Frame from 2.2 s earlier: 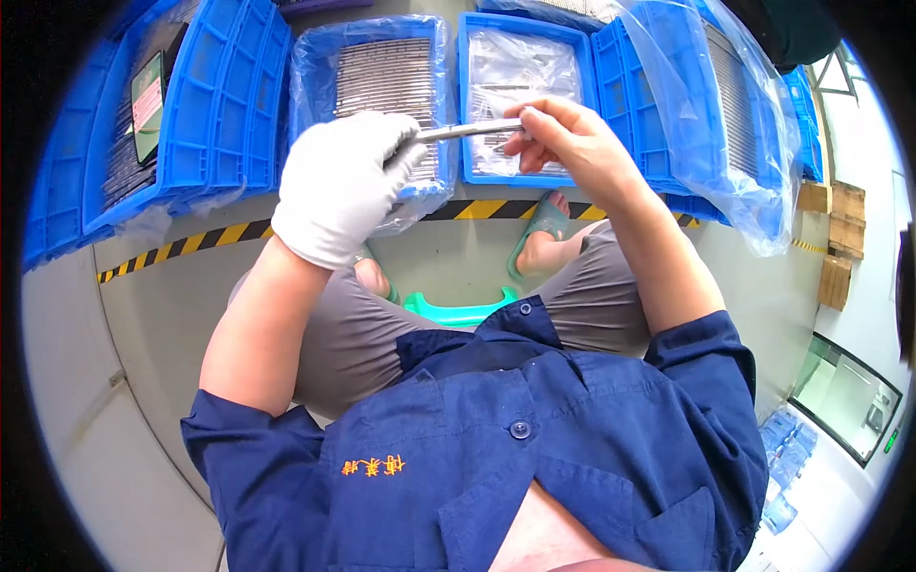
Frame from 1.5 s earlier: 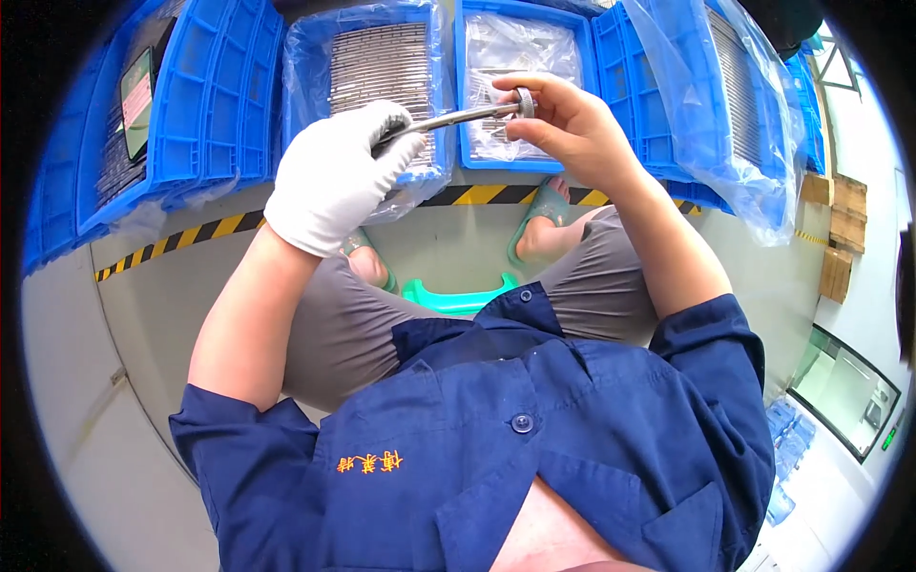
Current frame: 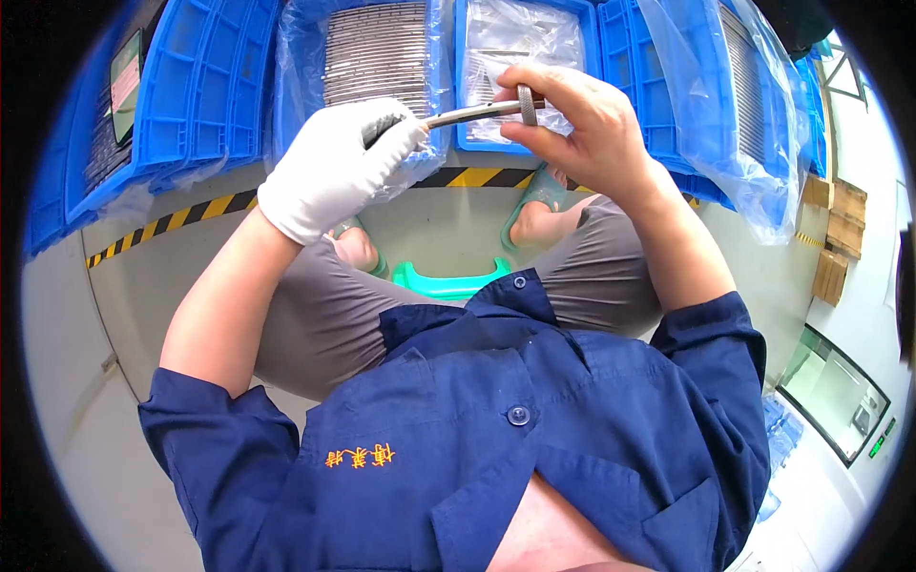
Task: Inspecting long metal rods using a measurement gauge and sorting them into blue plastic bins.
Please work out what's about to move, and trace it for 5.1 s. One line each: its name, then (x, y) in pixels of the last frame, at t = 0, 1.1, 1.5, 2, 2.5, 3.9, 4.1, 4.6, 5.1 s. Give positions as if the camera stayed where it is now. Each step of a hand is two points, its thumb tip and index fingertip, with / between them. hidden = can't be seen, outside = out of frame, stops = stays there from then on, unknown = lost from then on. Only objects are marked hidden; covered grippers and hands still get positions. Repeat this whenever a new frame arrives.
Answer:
long metal rod with holes: (432, 122) (401, 222) (225, 146) (280, 186) (258, 256) (283, 192) (343, 179) (393, 194) (410, 207)
metal ring gauge: (527, 104) (528, 156) (528, 176) (479, 176) (459, 217) (461, 179) (523, 164) (515, 158) (536, 179)
left hand: (416, 131)/(405, 133) (374, 229)/(370, 236) (158, 118)/(180, 94) (173, 121)/(231, 185) (123, 234)/(209, 287) (102, 260)/(106, 180) (265, 219)/(267, 191) (396, 211)/(392, 186) (399, 234)/(395, 203)
right hand: (506, 124)/(502, 74) (628, 196)/(649, 141) (517, 197)/(504, 156) (480, 192)/(443, 150) (442, 244)/(420, 194) (478, 169)/(448, 175) (527, 156)/(496, 165) (489, 195)/(477, 135) (506, 222)/(491, 147)

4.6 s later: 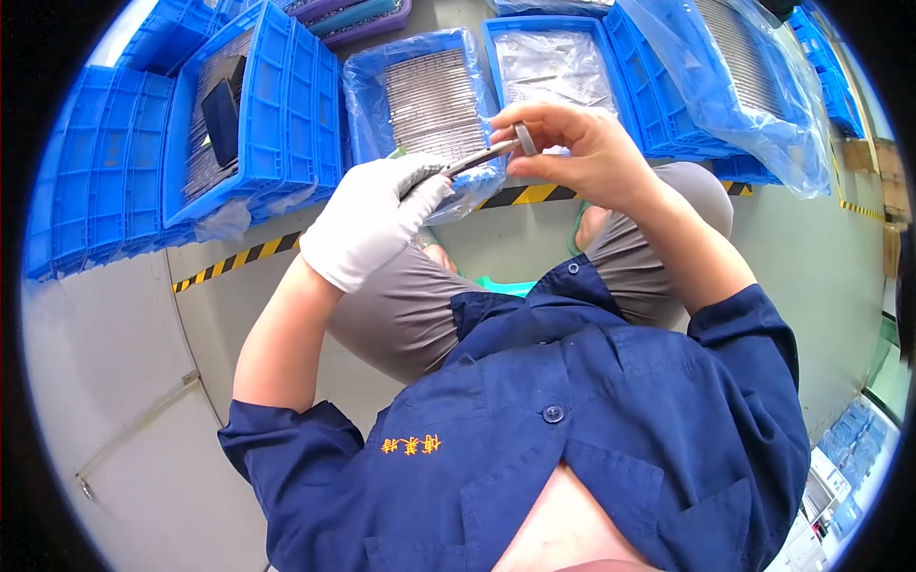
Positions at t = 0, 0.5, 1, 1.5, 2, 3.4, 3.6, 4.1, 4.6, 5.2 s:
long metal rod with holes: (441, 174) (451, 176) (453, 188) (373, 139) (398, 174) (484, 209) (486, 214) (438, 173) (460, 184) (438, 155)
metal ring gauge: (525, 139) (536, 145) (527, 162) (528, 137) (575, 133) (582, 184) (572, 190) (581, 158) (587, 158) (558, 150)
left hand: (444, 184)/(441, 172) (444, 193)/(441, 177) (451, 202)/(452, 192) (384, 169)/(426, 112) (402, 150)/(411, 147) (472, 223)/(469, 210) (474, 230)/(472, 221) (419, 178)/(413, 155) (443, 192)/(425, 196) (429, 168)/(412, 157)
right hand: (513, 169)/(494, 127) (521, 179)/(500, 130) (514, 193)/(500, 144) (543, 137)/(505, 134) (572, 146)/(559, 116) (572, 213)/(560, 164) (564, 225)/(550, 174) (572, 176)/(563, 156) (566, 185)/(566, 135) (556, 146)/(537, 146)

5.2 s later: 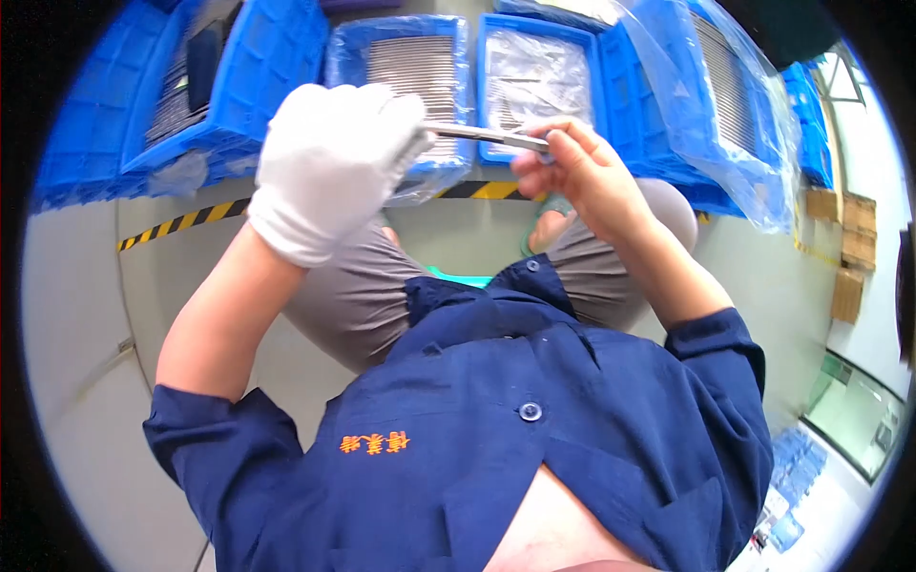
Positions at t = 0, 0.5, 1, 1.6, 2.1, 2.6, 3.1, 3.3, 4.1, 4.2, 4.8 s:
long metal rod with holes: (434, 129) (447, 146) (465, 173) (480, 181) (490, 180) (475, 115) (545, 172) (525, 170) (478, 167) (475, 169) (486, 185)
metal ring gauge: (551, 147) (554, 127) (525, 86) (516, 89) (526, 96) (556, 98) (598, 104) (623, 109) hidden hidden hidden
left hand: (425, 139)/(410, 124) (442, 156)/(420, 164) (467, 194)/(472, 192) (478, 197)/(496, 210) (487, 192)/(505, 208) (471, 127)/(470, 107) (531, 171)/(512, 205) (557, 134)/(534, 130) (483, 176)/(491, 191) (483, 179)/(493, 191) (481, 205)/(492, 208)
right hand: (551, 144)/(530, 140) (531, 143)/(529, 117) (535, 104)/(501, 71) (518, 115)/(484, 104) (515, 117)/(507, 120) (543, 81)/(537, 97) (575, 132)/(619, 114) (578, 121)/(618, 120) (527, 127)/(494, 124) (515, 122)/(476, 120) (526, 117)/(510, 120)

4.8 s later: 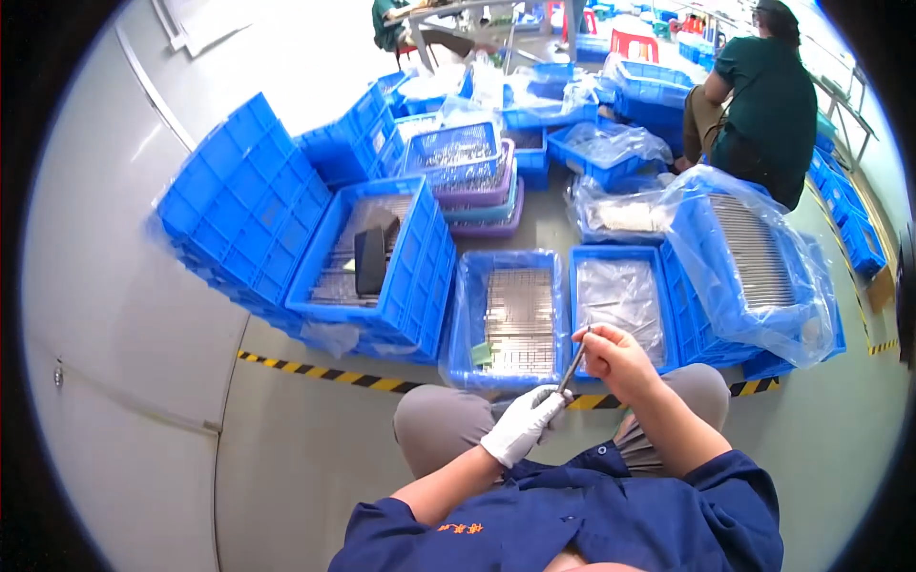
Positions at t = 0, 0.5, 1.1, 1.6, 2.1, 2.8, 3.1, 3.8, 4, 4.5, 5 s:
long metal rod with holes: (564, 383) (579, 387) (546, 379) (470, 397) (403, 495) (394, 505) (366, 489) (387, 477) (389, 495) (400, 498) (474, 364)
black smartphone: (369, 260) (369, 260) (369, 260) (369, 260) (374, 256) (378, 249) (359, 260) (331, 558) outside outside (367, 80)
left hand: (561, 397)/(569, 401) (576, 401)/(582, 404) (544, 392)/(558, 390) (484, 419)/(497, 407) (419, 525)/(423, 496) (403, 524)/(407, 498) (388, 511)/(383, 488) (395, 515)/(388, 492) (412, 530)/(394, 492) (420, 521)/(405, 486) (471, 378)/(475, 364)
right hand: (587, 336)/(578, 338) (621, 330)/(612, 329) (616, 363)/(607, 363) (534, 343)/(515, 341) (384, 249)/(396, 244) (381, 239)/(391, 235) (368, 263)/(364, 255) outside/(389, 552) outside (457, 566)/(437, 548) (544, 355)/(517, 335)

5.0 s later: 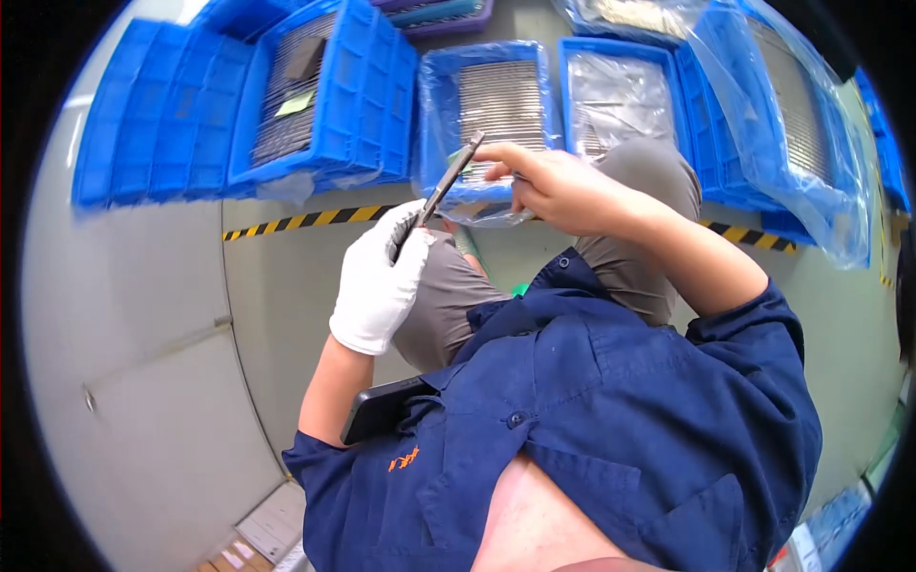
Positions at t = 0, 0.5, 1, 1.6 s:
long metal rod with holes: (426, 212) outside hidden hidden
left hand: (424, 231)/(429, 210) outside/(519, 6) unknown
right hand: (522, 188)/(483, 162) (576, 180)/(548, 171) (634, 189)/(608, 174) unknown

